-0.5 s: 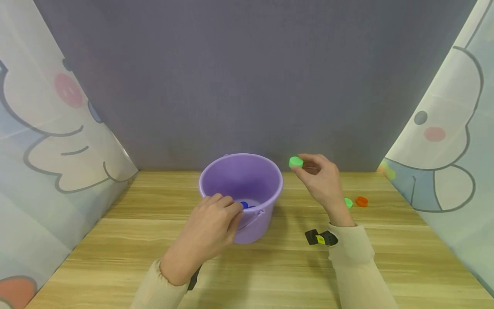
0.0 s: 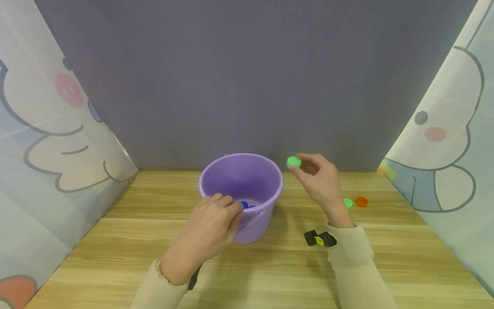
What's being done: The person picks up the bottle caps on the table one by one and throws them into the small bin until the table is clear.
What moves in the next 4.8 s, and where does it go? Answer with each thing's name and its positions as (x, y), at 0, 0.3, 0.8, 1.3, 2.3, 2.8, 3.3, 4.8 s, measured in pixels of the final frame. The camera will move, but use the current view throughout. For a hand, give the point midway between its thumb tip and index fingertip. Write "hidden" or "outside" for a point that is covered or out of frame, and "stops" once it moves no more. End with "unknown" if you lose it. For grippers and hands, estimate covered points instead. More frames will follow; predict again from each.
green bottle cap: (293, 162) (291, 163) (283, 164) (280, 165) (268, 168) (264, 171) hidden hidden
right hand: (294, 162) (290, 163) (284, 165) (280, 166) (267, 171) (262, 174) (262, 172) (281, 174)

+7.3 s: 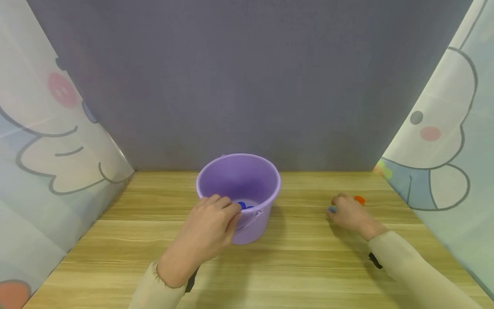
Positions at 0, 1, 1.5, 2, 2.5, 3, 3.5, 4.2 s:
translucent light blue bottle cap: (332, 209) (330, 211) (326, 203) (321, 198) (312, 193) (307, 191) (302, 188) (300, 185)
right hand: (335, 212) (334, 218) (328, 207) (323, 200) (314, 194) (310, 192) (305, 189) (302, 185)

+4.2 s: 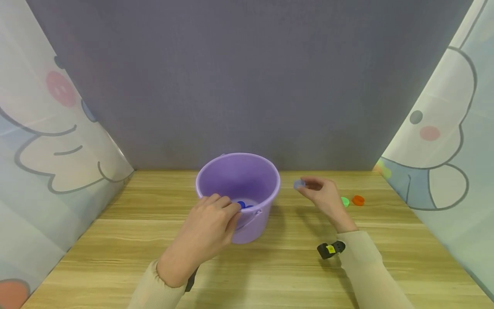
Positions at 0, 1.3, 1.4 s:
translucent light blue bottle cap: (299, 185) (301, 171) (301, 169)
right hand: (302, 185) (303, 171) (304, 170)

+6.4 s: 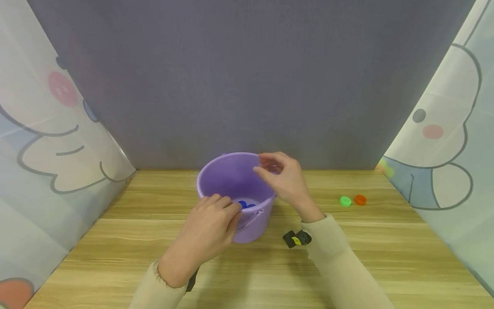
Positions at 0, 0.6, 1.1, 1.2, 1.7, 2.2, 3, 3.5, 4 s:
right hand: (256, 164) (267, 164) (282, 167) (286, 168) (302, 174) (310, 173) (327, 168) (339, 167) (344, 174)

